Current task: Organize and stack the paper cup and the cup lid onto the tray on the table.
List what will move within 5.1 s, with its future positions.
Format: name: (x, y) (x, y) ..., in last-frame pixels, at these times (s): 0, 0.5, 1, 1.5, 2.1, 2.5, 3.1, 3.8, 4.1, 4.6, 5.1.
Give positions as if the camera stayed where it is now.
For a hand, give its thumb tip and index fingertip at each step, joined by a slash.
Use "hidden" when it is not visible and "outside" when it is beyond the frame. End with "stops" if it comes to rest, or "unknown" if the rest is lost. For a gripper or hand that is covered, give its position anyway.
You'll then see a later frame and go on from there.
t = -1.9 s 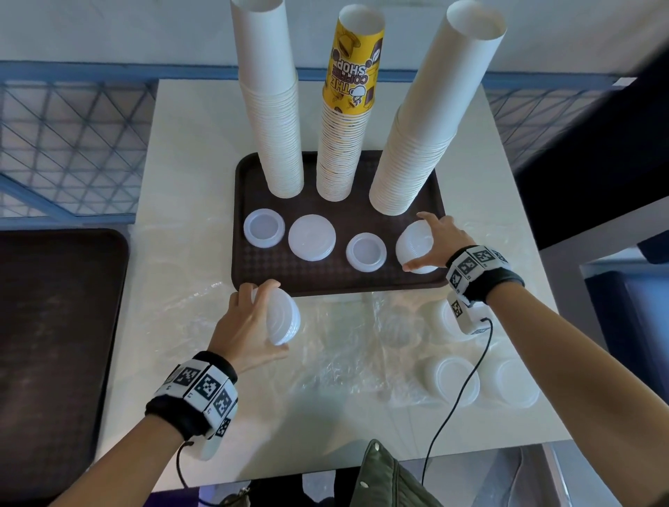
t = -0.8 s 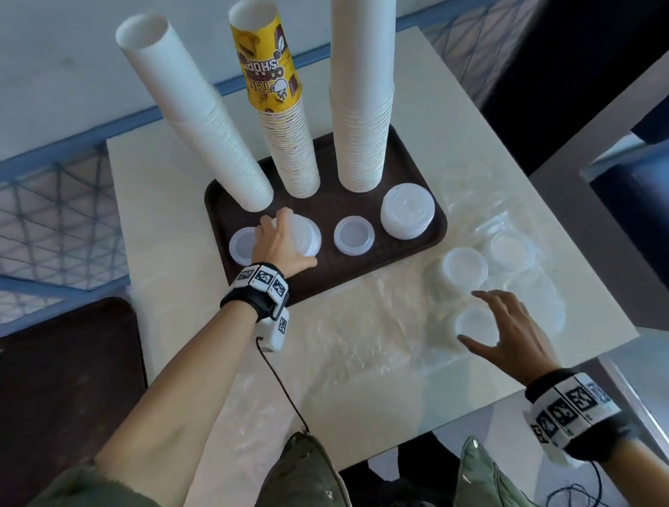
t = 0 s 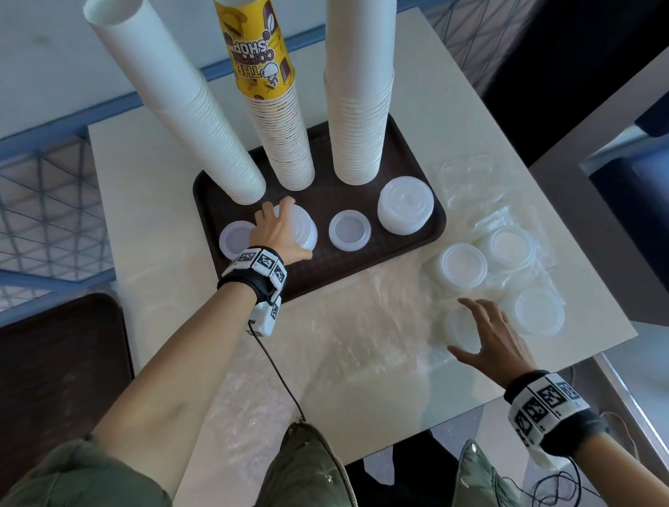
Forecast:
stack of small white lids: (461, 267) (461, 267) (461, 267) (461, 267) (461, 267) (463, 267) (460, 268) (342, 282) (334, 290) (457, 272) (457, 271)
stack of small white lids: (465, 327) (465, 327) (464, 327) (465, 329) (467, 337) (474, 339) (498, 337) (420, 303) (408, 320) (518, 358) (535, 363)
left hand: (308, 259)/(290, 204) (312, 259)/(293, 207) (311, 256)/(289, 201) (321, 249)/(284, 185) (413, 265)/(415, 233) (461, 295)/(474, 237) (468, 302)/(467, 246) (356, 312)/(339, 256) (347, 318)/(333, 261) (461, 300)/(457, 247) (466, 301)/(463, 248)
right hand: (449, 352)/(459, 303) (449, 355)/(458, 308) (448, 349)/(457, 303) (449, 351)/(459, 302) (448, 354)/(459, 302) (454, 362)/(460, 311) (471, 356)/(473, 307) (404, 326)/(402, 272) (398, 342)/(393, 289) (484, 373)/(490, 322) (497, 382)/(498, 331)

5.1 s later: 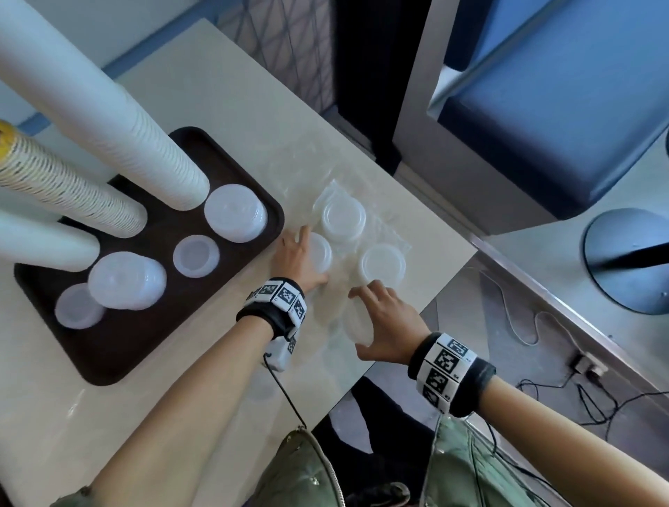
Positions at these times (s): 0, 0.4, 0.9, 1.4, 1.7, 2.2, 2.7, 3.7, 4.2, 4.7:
stack of small white lids: (315, 254) (314, 254) (242, 298) (91, 340) (68, 307) (81, 292) (85, 294) (75, 301) (81, 301) (66, 307)
stack of small white lids: (359, 320) (361, 319) (305, 314) (187, 261) (177, 252) (184, 253) (186, 253) (180, 257) (183, 256) (187, 254)
left hand: (326, 280)/(308, 232) (326, 279)/(306, 236) (260, 321)/(228, 274) (115, 354)/(58, 327) (89, 324)/(39, 298) (101, 310)/(56, 279) (104, 314)/(59, 280) (89, 315)/(38, 277) (82, 314)/(49, 278) (71, 290)/(52, 262)
right hand: (358, 346)/(351, 297) (360, 343)/(351, 294) (302, 345)/(288, 292) (192, 289)/(175, 240) (178, 278)/(166, 231) (182, 279)/(171, 233) (187, 279)/(173, 234) (174, 282)/(162, 235) (180, 285)/(163, 236) (210, 258)/(208, 218)

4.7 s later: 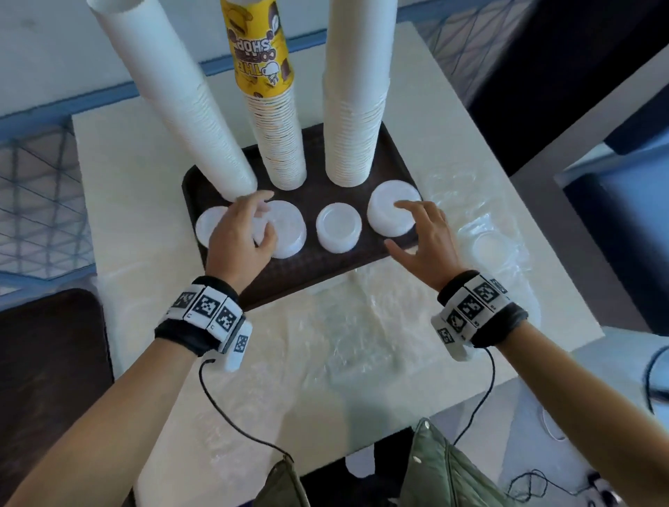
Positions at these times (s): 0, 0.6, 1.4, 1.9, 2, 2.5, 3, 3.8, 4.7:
stack of small translucent white lids: (489, 251) (489, 251) (496, 260) (502, 258) (503, 258) (496, 243) (297, 252) (224, 220) (221, 221)
stack of small translucent white lids: (531, 317) (531, 317) (521, 311) (521, 311) (521, 312) (536, 296) (378, 232) (332, 223) (332, 228)
left hand: (271, 224)/(268, 194) (481, 283)/(497, 228) (487, 285)/(496, 239) (498, 284)/(499, 236) (499, 286)/(500, 237) (508, 274)/(483, 217) (320, 275)/(283, 224) (240, 239)/(211, 198) (246, 244)/(207, 182)
right hand: (386, 244)/(396, 209) (489, 331)/(521, 286) (493, 333)/(515, 291) (494, 331)/(516, 290) (495, 332)/(517, 291) (505, 314)/(537, 271) (369, 263)/(378, 204) (331, 249)/(335, 196) (324, 255)/(329, 193)

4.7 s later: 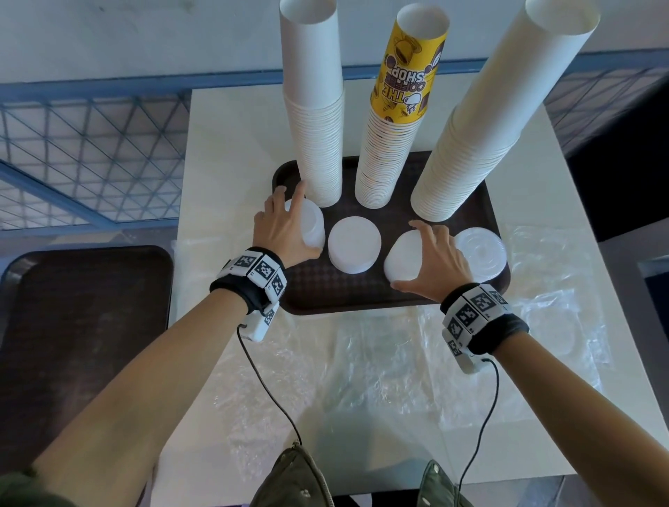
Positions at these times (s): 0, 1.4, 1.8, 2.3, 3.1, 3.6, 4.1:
paper cup stack with yellow top cup: (397, 118) (397, 118) (397, 118) (397, 118) (409, 144) (427, 169) (427, 169)
wide white paper cup stack: (491, 115) (491, 115) (491, 115) (491, 115) (508, 100) stops
left hand: (319, 251)/(301, 184) (321, 252)/(310, 200) (328, 217)/(287, 157) (439, 71)/outside (458, 87)/(442, 37) (502, 93)/outside (352, 47)/outside
right hand: (392, 283)/(413, 224) (395, 273)/(427, 224) (466, 237)/(507, 191) (478, 141)/(543, 67) (482, 122)/(524, 71) (501, 137)/(558, 87) (479, 156)/(500, 108)

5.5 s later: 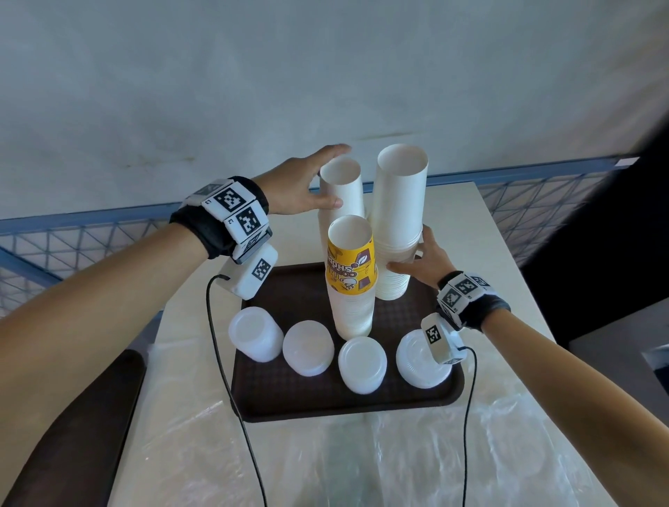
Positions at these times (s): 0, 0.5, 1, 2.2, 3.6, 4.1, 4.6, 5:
paper cup stack with yellow top cup: (352, 284) (352, 284) (342, 279) (293, 240) stops
stack of large white lids: (422, 360) (422, 360) (422, 360) (422, 360) (421, 359) (387, 325) (375, 319) (375, 318)
left hand: (340, 201)/(349, 149) (373, 265)/(352, 202) (357, 264)/(331, 217) (296, 216)/(273, 179) (373, 386)/(369, 340) (379, 377)/(369, 348) (335, 373)/(329, 346) (301, 391)/(314, 343)
right hand: (387, 266)/(414, 226) (380, 245)/(408, 206) (381, 245)/(408, 207) (374, 247)/(399, 206) (424, 397)/(418, 323) (389, 352)/(384, 305) (381, 350)/(376, 303) (385, 348)/(379, 311)

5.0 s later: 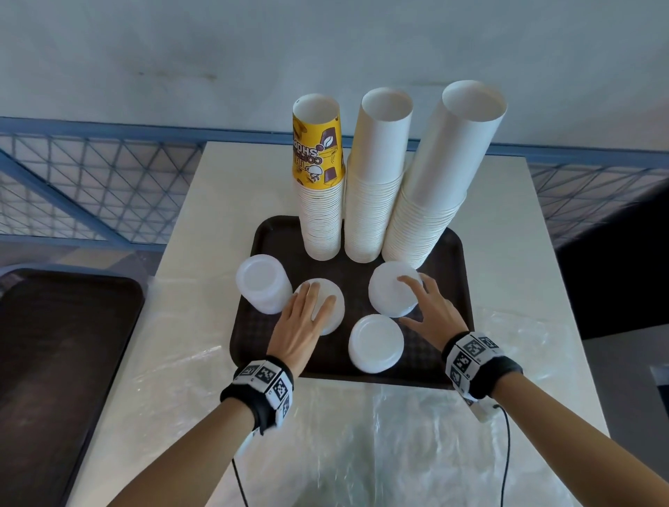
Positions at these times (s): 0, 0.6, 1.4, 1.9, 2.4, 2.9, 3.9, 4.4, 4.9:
stack of large white lids: (319, 305) (333, 287) stops
stack of small translucent white lids: (263, 283) (263, 283) (263, 283) (263, 283) (263, 283) (270, 283) (323, 338) (329, 338) (330, 337)
left hand: (304, 349)/(325, 303) (322, 325)/(340, 287) (328, 324)/(341, 284) (327, 323)/(341, 284) (324, 321)/(331, 276) (283, 285)/(269, 248) (327, 333)/(304, 305) (329, 335)/(317, 316) (329, 332)/(315, 314)
right hand: (400, 321)/(400, 281) (391, 320)/(395, 286) (384, 317)/(390, 284) (384, 317)/(388, 282) (408, 321)/(408, 283) (360, 378)/(386, 308) (365, 376)/(398, 320) stops

